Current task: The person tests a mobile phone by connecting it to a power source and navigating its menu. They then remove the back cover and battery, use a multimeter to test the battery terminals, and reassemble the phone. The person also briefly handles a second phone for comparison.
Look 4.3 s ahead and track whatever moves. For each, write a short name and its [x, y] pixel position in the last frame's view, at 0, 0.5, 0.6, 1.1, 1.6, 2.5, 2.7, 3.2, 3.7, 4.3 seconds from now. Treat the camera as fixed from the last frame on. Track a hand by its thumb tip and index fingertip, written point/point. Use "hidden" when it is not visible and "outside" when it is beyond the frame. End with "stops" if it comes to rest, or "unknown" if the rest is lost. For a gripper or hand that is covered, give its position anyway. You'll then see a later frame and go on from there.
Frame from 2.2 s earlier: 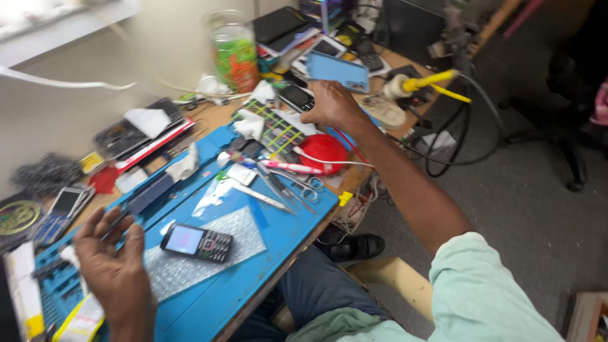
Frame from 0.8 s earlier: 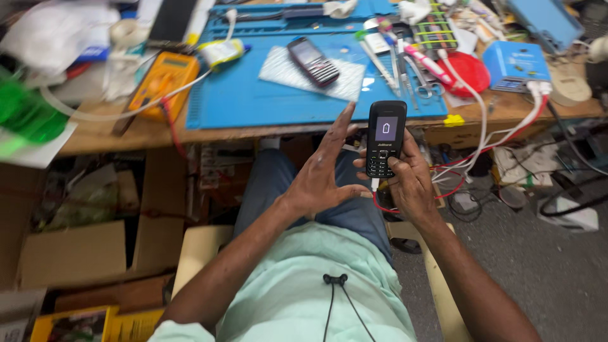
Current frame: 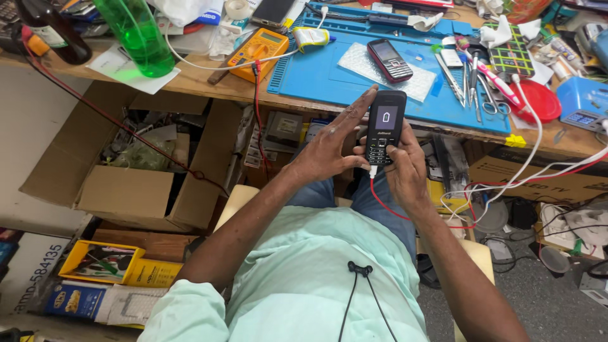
left hand: [372, 174]/[371, 91] [367, 135]/[370, 114] [367, 132]/[371, 111] [366, 145]/[372, 112] [366, 146]/[369, 108] [368, 140]/[369, 114] [369, 140]/[370, 114] [368, 141]/[368, 116] [368, 151]/[367, 113] [369, 150]/[368, 113]
right hand: [393, 149]/[386, 113] [384, 150]/[384, 113] [385, 153]/[384, 117] [383, 150]/[385, 116] [384, 151]/[387, 114] [384, 151]/[383, 119] [386, 147]/[384, 121] [381, 152]/[380, 121] [371, 152]/[380, 119] [381, 155]/[385, 118]

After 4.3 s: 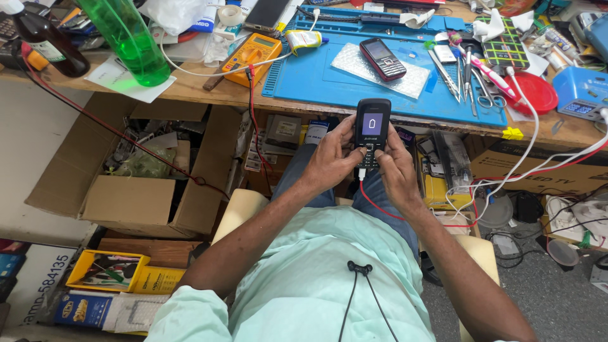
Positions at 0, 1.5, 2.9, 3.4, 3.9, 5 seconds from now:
small black keypad phone: [371, 133] [367, 132] [329, 110] [342, 108] [346, 108] [348, 106]
black and maroon keypad phone: [382, 59] [382, 59] [432, 33] [449, 88] [455, 93] [451, 86]
red charging cable: [385, 211] [390, 213] [385, 213] [401, 217] stops
left hand: [366, 150]/[364, 113] [365, 144]/[365, 119] [333, 111]/[324, 90] [353, 116]/[342, 89] [354, 117]/[349, 93] [356, 114]/[349, 88]
right hand: [379, 154]/[381, 118] [376, 155]/[377, 119] [420, 64]/[468, 25] [424, 109]/[446, 83] [436, 107]/[452, 86] [440, 103]/[446, 74]

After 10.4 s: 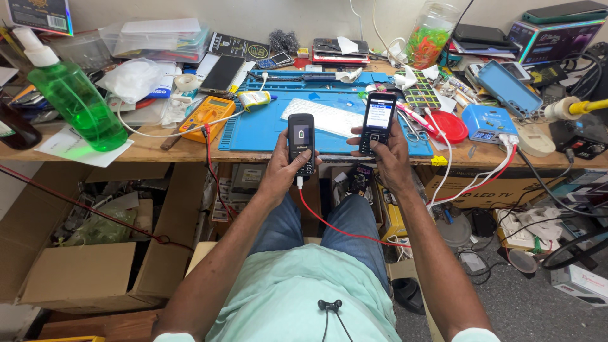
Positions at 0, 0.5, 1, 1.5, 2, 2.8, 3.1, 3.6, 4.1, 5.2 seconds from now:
small black keypad phone: [301, 144] [300, 145] [300, 144] [301, 145] [301, 144] [301, 146] [301, 146] [300, 147] [298, 143] [308, 117]
red charging cable: [361, 237] [361, 237] [361, 237] [362, 237] [362, 236] [360, 239] [361, 239] [360, 239] [360, 237] [346, 227]
left hand: [308, 151]/[301, 130] [308, 150]/[300, 129] [309, 150]/[300, 129] [309, 151]/[300, 128] [309, 150]/[300, 128] [308, 153]/[301, 132] [308, 153]/[301, 131] [308, 153]/[300, 131] [304, 150]/[293, 125] [314, 137]/[304, 104]

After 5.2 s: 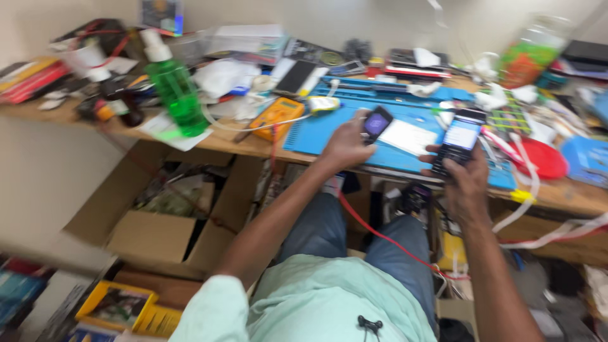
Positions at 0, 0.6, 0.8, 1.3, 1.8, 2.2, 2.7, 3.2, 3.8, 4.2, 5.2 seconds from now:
black and maroon keypad phone: [458, 144] [467, 145] [467, 146] [462, 144] [459, 150] [453, 145] [429, 144] [434, 142] [441, 141] stops
touchscreen smartphone: [296, 76] [310, 65] [314, 66] [313, 69] [347, 82] [325, 93] [312, 93] stops
red charging cable: [394, 243] [393, 231] stops
left hand: [373, 146]/[368, 111] [312, 83]/[297, 71] [316, 80]/[299, 68] [312, 87]/[297, 69] [337, 113]/[321, 71] [327, 116]/[304, 81] [394, 172]/[387, 96] [415, 177]/[427, 103] [423, 174]/[439, 101] [423, 174]/[440, 101] [420, 178]/[432, 106]
right hand: [443, 162]/[450, 136] [455, 162]/[461, 137] [454, 161]/[461, 135] [450, 160]/[458, 133] [449, 166]/[455, 141] [445, 180]/[455, 138] [414, 178]/[433, 127] [419, 173]/[430, 134] [436, 170]/[438, 142] [436, 168]/[436, 145] [430, 169]/[442, 144]

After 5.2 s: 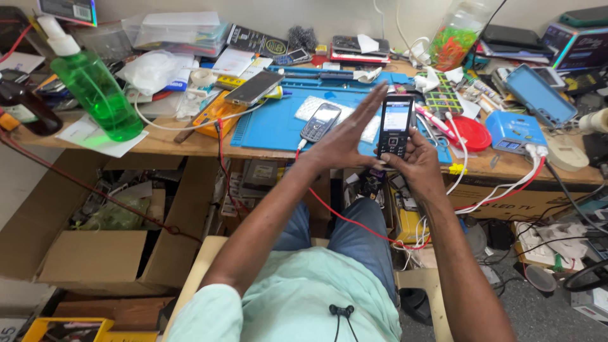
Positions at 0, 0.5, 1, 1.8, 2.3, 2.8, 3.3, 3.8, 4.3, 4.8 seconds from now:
touchscreen smartphone: [254, 87] [260, 87] [265, 63] [267, 68] [257, 88] stops
left hand: [376, 166]/[379, 94] [256, 91]/[232, 86] [267, 95]/[243, 54] [279, 100]/[249, 66] [376, 157]/[368, 80] [390, 172]/[390, 95] [387, 170]/[391, 98] [389, 178]/[393, 96] stops
right hand: [384, 156]/[394, 130] [384, 157]/[394, 129] [388, 157]/[396, 130] [389, 160]/[401, 129] [392, 156]/[405, 120] [393, 159]/[398, 125] [387, 159]/[397, 129] [392, 152]/[396, 129] stops

